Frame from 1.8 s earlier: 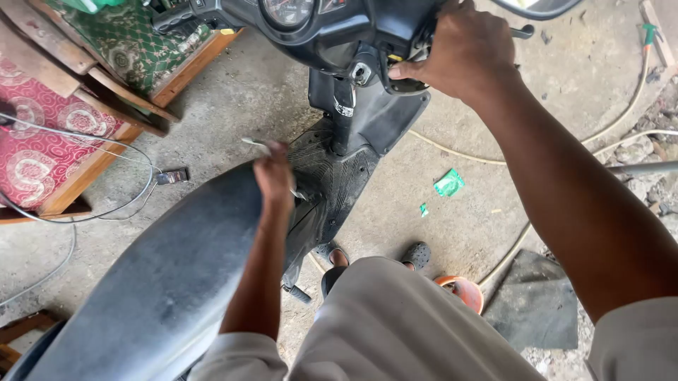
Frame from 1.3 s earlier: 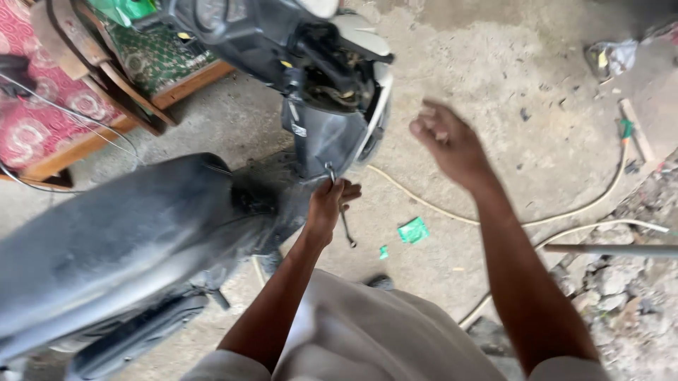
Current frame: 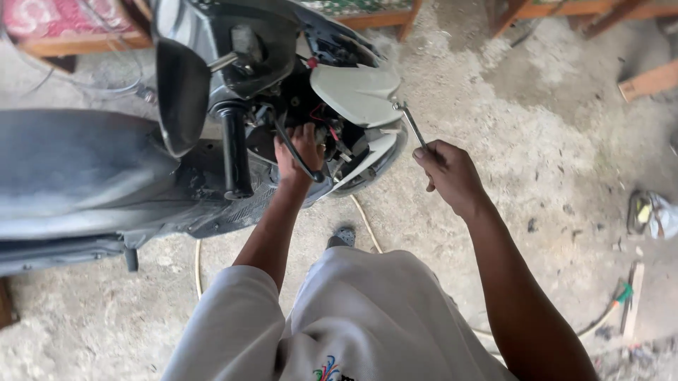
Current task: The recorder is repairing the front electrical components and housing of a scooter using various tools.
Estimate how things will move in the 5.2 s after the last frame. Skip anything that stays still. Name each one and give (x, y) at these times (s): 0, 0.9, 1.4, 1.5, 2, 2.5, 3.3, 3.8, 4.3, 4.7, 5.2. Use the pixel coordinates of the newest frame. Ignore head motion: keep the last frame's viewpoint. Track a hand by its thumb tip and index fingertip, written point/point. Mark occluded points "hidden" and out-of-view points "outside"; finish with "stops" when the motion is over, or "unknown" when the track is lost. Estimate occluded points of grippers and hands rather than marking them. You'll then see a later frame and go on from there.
metal offset ring wrench: (416, 131) (359, 69) (375, 51) (371, 53) (339, 70) (331, 83) (328, 89) (327, 85) stops
white scooter front panel: (356, 93) (356, 93) (358, 104) (361, 104) (359, 114) (359, 132) (340, 143) (337, 141) (334, 140) stops
left hand: (320, 148)/(309, 125) (335, 146)/(315, 146) (339, 131)/(319, 134) (343, 132)/(323, 133) (350, 142)/(334, 134) (360, 151)/(350, 148) (290, 136)/(288, 137) (295, 131)/(292, 119) (301, 129)/(291, 125) (292, 121)/(291, 122) (295, 120)/(292, 118)
right hand: (417, 152)/(416, 162) (367, 81)/(370, 93) (380, 64)/(385, 75) (377, 67)/(381, 78) (347, 102)/(346, 84) (339, 118)/(349, 103) (330, 126)/(342, 114) (330, 119)/(343, 110) stops

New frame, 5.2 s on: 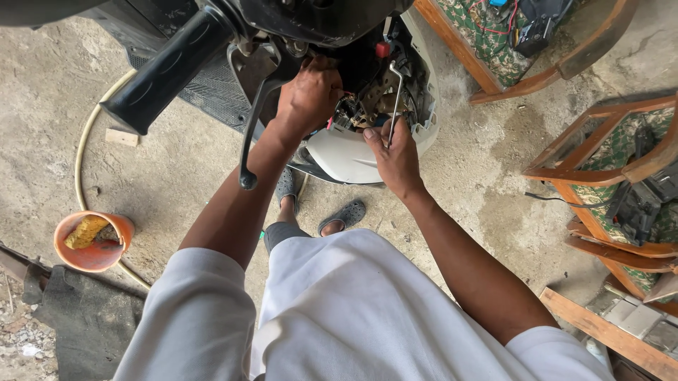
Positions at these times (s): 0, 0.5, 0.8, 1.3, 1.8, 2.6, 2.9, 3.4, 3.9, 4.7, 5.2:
white scooter front panel: (347, 156) (349, 154) (351, 155) (357, 164) (353, 164) (355, 158) (356, 158) (360, 159) stops
left hand: (342, 95)/(342, 90) (344, 96)/(340, 80) (327, 126)/(330, 125) (338, 155)/(343, 151) (337, 144)/(330, 137) (332, 136)/(320, 130) (335, 135)/(319, 144) (328, 134)/(324, 141) (330, 135)/(324, 134) (332, 140)/(326, 135) (322, 138)/(324, 129)

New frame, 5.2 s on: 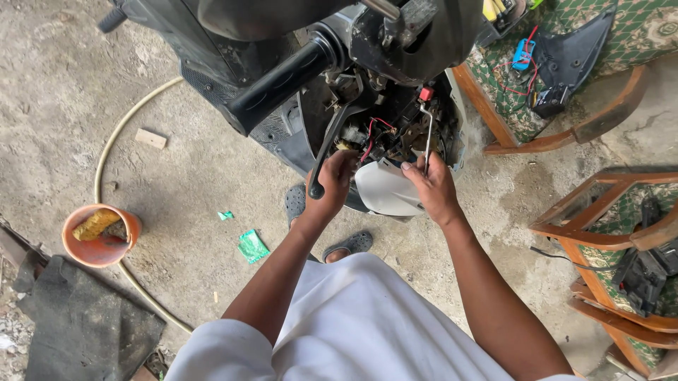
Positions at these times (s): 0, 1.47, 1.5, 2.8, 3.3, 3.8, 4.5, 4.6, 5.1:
metal offset ring wrench: (429, 140) (427, 153) (427, 152) (426, 157) (424, 155) (432, 142) (421, 136) (426, 133) (415, 146)
white scooter front panel: (389, 188) (378, 189) (378, 189) (377, 182) stops
left hand: (353, 161)/(355, 153) (354, 147)/(362, 138) (353, 146)/(362, 138) (358, 122)/(361, 118) (364, 127)/(362, 119) (371, 139)/(370, 131) (370, 154)/(370, 135) (363, 157)/(364, 147) (367, 168)/(366, 133)
right hand: (405, 165)/(418, 171) (401, 171)/(408, 176) (399, 171)/(408, 176) (399, 170)/(408, 163) (399, 170)/(408, 177) (431, 154)/(411, 158) (421, 146)/(418, 157) (428, 148)/(421, 157) (416, 159)/(409, 167)

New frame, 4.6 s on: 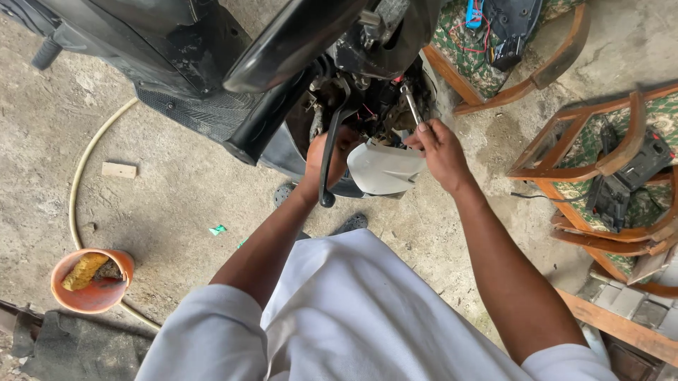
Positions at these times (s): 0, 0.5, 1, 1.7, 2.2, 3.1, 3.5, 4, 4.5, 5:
metal offset ring wrench: (415, 113) (408, 128) (412, 129) (414, 134) (412, 135) (413, 141) stops
white scooter front panel: (383, 169) (380, 170) (381, 169) (382, 174) (381, 176) (391, 180) stops
left hand: (358, 149)/(356, 139) (366, 159)/(357, 125) (343, 136)/(366, 150) (350, 152)/(360, 161) (356, 156)/(355, 150) (381, 186)/(400, 151) stops
right hand: (420, 127)/(415, 137) (413, 141)/(406, 150) (417, 143)/(409, 153) (418, 147)/(409, 155) (415, 149)/(407, 158) (417, 153)/(405, 157) stops

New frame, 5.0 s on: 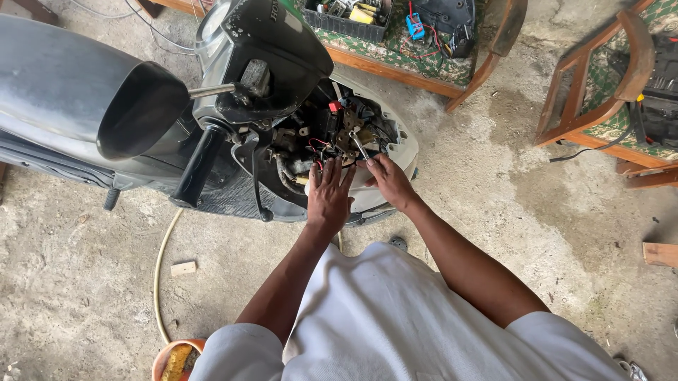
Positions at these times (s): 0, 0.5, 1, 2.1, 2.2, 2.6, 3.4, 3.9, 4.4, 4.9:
metal offset ring wrench: (362, 150) (363, 151) (364, 150) (369, 154) (369, 152) (370, 153) (349, 133) (334, 142) (336, 146) (338, 151)
white scooter front panel: (359, 189) (359, 191) (358, 191) (349, 189) (349, 186) (346, 185) (346, 180) (340, 182) stops
left hand: (352, 199)/(353, 163) (351, 198)/(352, 163) (350, 199)/(352, 164) (321, 146)/(324, 131) (320, 137)/(322, 121) (321, 143)/(328, 124) (314, 164)/(314, 170) (313, 168)/(314, 174) stops
right hand: (369, 159)/(366, 166) (369, 160)/(366, 167) (370, 159)/(365, 166) (373, 155)/(369, 164) (373, 153)/(369, 161) (372, 151)/(367, 161) (354, 136)/(359, 140) (339, 143)/(334, 139) (340, 149)/(335, 141) (344, 155)/(336, 146)

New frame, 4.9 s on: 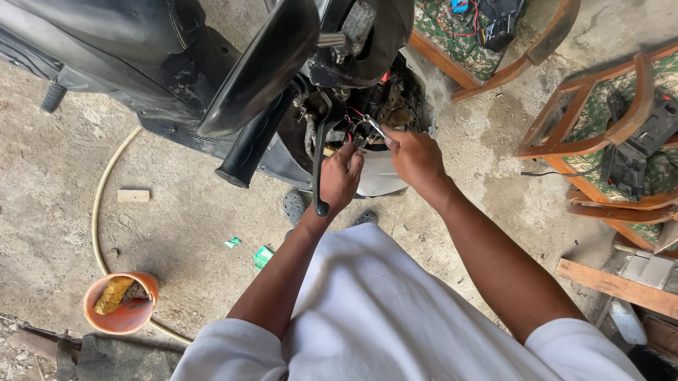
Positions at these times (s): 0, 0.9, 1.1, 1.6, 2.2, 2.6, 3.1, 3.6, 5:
metal offset ring wrench: (385, 135) (389, 153) (390, 146) (385, 154) (450, 143) (436, 156) (440, 135) (431, 112) (419, 98)
white scooter front panel: (379, 174) (376, 176) (379, 176) (375, 176) (392, 174) (391, 176) (402, 171) (393, 166) (397, 165)
left hand: (358, 152)/(356, 155) (363, 153)/(361, 154) (364, 153)/(362, 154) (364, 153)/(362, 156) (365, 156)/(362, 154) (364, 154)/(359, 151) (367, 160)/(366, 142) (383, 167)/(369, 144) (388, 164)/(369, 147)
right hand: (391, 142)/(383, 129) (385, 145)/(379, 134) (386, 143)/(380, 126) (383, 145)/(380, 130) (460, 132)/(449, 136) (445, 140)/(430, 140) (445, 117)/(435, 126) (429, 102)/(418, 109) (404, 116)/(415, 110)

